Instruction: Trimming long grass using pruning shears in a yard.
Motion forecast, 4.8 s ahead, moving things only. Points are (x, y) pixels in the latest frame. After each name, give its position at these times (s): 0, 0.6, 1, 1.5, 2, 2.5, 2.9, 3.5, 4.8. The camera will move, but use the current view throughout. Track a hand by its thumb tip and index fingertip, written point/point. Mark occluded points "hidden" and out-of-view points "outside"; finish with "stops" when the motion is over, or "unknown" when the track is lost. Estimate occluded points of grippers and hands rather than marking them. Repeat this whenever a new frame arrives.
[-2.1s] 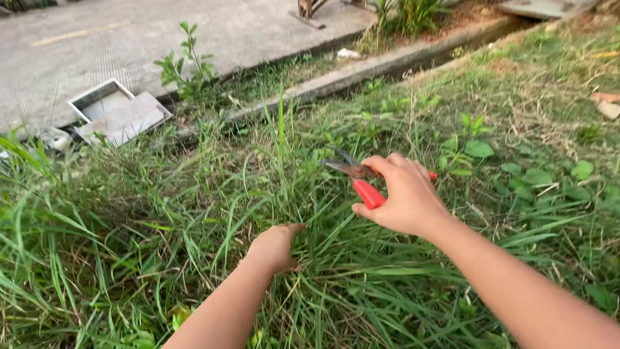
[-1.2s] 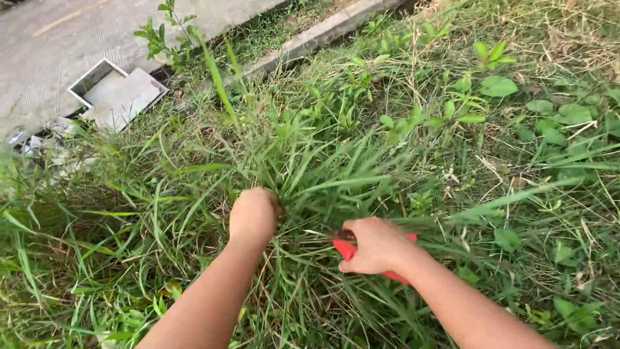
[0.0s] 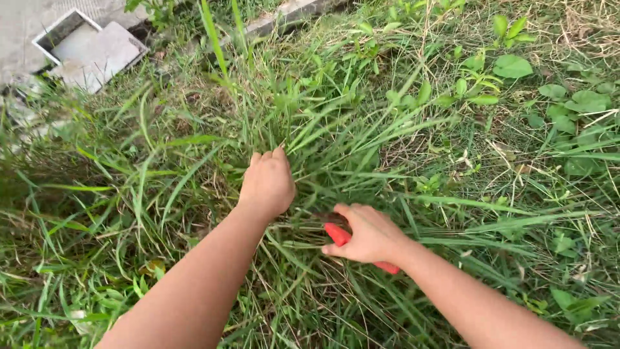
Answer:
red-handled pruning shears: (347, 235) (335, 220) (307, 209) (317, 216) (304, 215) (375, 233) (363, 216) (309, 208) (429, 206)
thick bunch of long grass blades: (325, 145) (308, 162) (307, 158) (324, 153) (322, 147) (336, 150) (348, 146) (337, 145) (397, 156)
left hand: (286, 168)/(282, 164) (287, 177)/(275, 171) (281, 186)/(279, 176) (297, 183)/(291, 173) (310, 176)/(300, 171) (315, 178)/(311, 172) (315, 180)/(307, 175) (313, 178)/(304, 171) (358, 195)/(348, 173)
right hand: (326, 253)/(339, 208) (314, 239)/(326, 199) (290, 230)/(295, 188) (298, 238)/(308, 195) (284, 242)/(294, 205) (359, 265)/(349, 223) (345, 240)/(351, 207) (290, 232)/(298, 196) (415, 237)/(401, 194)

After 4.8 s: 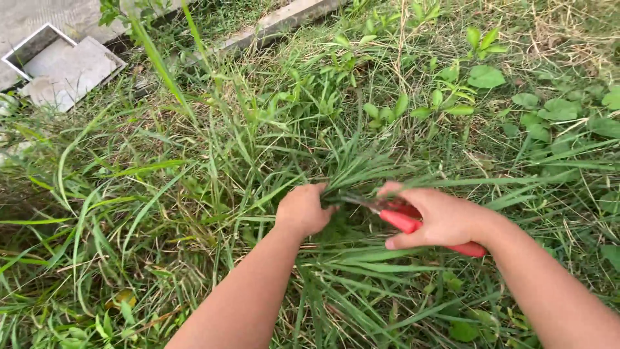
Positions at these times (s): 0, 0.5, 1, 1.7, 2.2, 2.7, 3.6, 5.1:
red-handled pruning shears: (402, 217) (359, 207) (329, 213) (409, 187) (429, 194) (505, 159) (312, 226) outside
thick bunch of long grass blades: (358, 173) (341, 129) (338, 125) (342, 64) (366, 215) (309, 129) (351, 134) (569, 130)
left hand: (336, 209)/(325, 186) (322, 169)/(304, 163) (327, 176)/(310, 170) (354, 108)/(345, 87) (320, 262)/(305, 241) (304, 173)/(283, 165) (328, 184)/(307, 173) (540, 186)/(512, 168)
right hand: (389, 250)/(374, 206) (354, 236)/(352, 192) (307, 235)/(321, 201) (378, 207)/(399, 163) (408, 202)/(423, 169) (475, 146)/(499, 138) (290, 250)/(297, 210) outside

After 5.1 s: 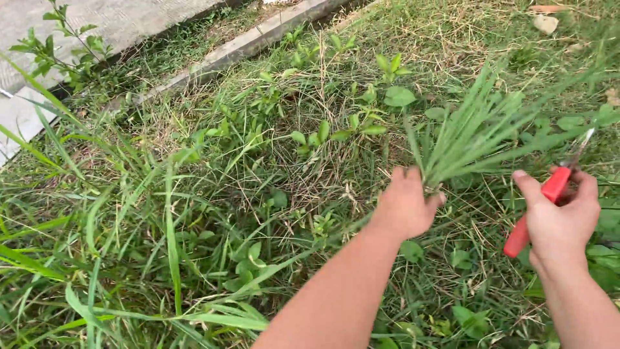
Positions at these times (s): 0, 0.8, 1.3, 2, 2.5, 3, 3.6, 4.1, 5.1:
red-handled pruning shears: (552, 192) (427, 227) (377, 241) (493, 176) (372, 223) (313, 267) (293, 266) (321, 228) (440, 217)
thick bunch of long grass blades: (465, 136) (467, 187) stops
small leafy weed clump: hidden hidden hidden hidden (253, 256) (255, 252) (269, 242) (269, 210) (413, 181)
left hand: (432, 189)/(413, 174) (333, 227)/(329, 233) (336, 227)/(334, 233) (435, 206)/(400, 167) (263, 283)/(245, 262) (254, 251)/(250, 247) (256, 243)/(253, 238) (251, 215)/(247, 210) (216, 278)/(231, 258)
right hand: (519, 178)/(554, 174) (421, 254)/(416, 216) (382, 253)/(371, 231) (458, 179)/(499, 155) (365, 243)/(361, 217) (313, 287)/(307, 259) (281, 275)/(286, 256) (303, 255)/(317, 214) (411, 220)/(441, 191)

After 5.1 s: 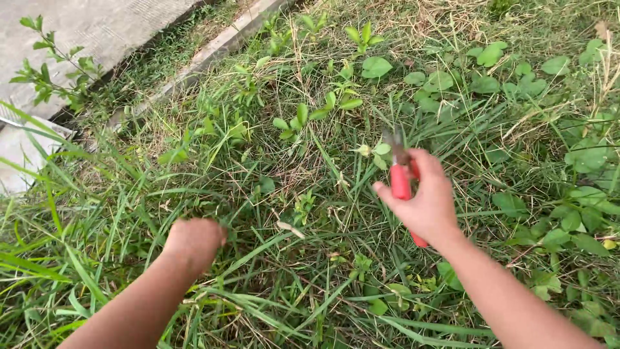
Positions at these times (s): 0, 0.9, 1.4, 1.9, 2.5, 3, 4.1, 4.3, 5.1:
red-handled pruning shears: (403, 181) (327, 259) (275, 257) (244, 255) (277, 244) (270, 253) (268, 258) (298, 261) (267, 255)
thin bunch of long grass blades: hidden (271, 277) (247, 195) (255, 190) (199, 151) (209, 211) (238, 186) (267, 209) (274, 210)
left hand: (204, 264)/(218, 244) (224, 305)/(240, 283) (232, 221)/(226, 215) (237, 222)/(229, 217) (180, 194)/(184, 186) (199, 236)/(182, 227) (211, 212)/(204, 201) (240, 226)/(237, 215) (246, 221)/(245, 223)
right hand: (376, 188)/(403, 157) (317, 285)/(312, 236) (264, 281)/(264, 246) (221, 281)/(239, 252) (258, 271)/(269, 238) (256, 279)/(261, 240) (253, 286)/(258, 246) (288, 291)/(287, 250) (251, 281)/(259, 241)

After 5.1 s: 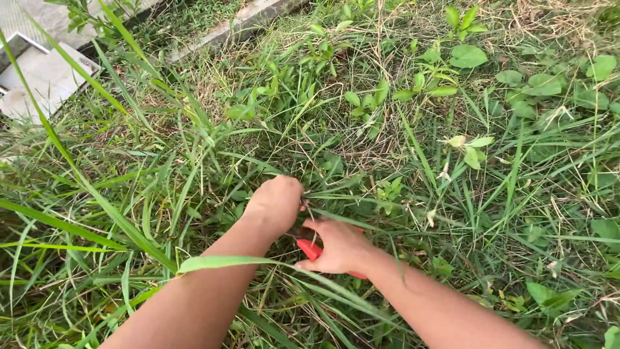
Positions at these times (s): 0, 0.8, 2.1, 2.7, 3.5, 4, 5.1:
red-handled pruning shears: (317, 244) (327, 209) (305, 217) (271, 193) (304, 226) (312, 215) (311, 210)
thin bunch of long grass blades: (327, 197) (295, 141) (230, 142) (275, 138) (276, 126) (307, 172) (190, 135)
left hand: (296, 205)/(294, 206) (267, 169)/(273, 170) (239, 180)/(206, 161) (248, 169)/(250, 158) (254, 160)/(248, 155) (279, 194)/(268, 186) (219, 162)/(192, 153)
right hand: (300, 271)/(307, 228) (312, 237)/(325, 194) (286, 246)/(302, 201) (239, 213)/(262, 174) (289, 254)/(295, 203) (293, 242)/(307, 199) (291, 232)/(308, 198)

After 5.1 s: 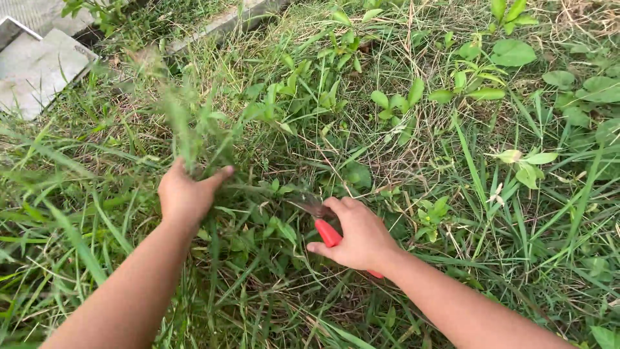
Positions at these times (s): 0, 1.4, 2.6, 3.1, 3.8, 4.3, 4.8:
red-handled pruning shears: (331, 225) (342, 164) hidden hidden hidden (619, 162) (558, 215)
thin bunch of long grass blades: (194, 141) (313, 68) hidden hidden hidden (494, 102) (472, 170)
left hand: (227, 171)/(196, 160) (264, 116)/(261, 84) unknown
right hand: (309, 252)/(327, 211) (327, 203)/(333, 143) unknown

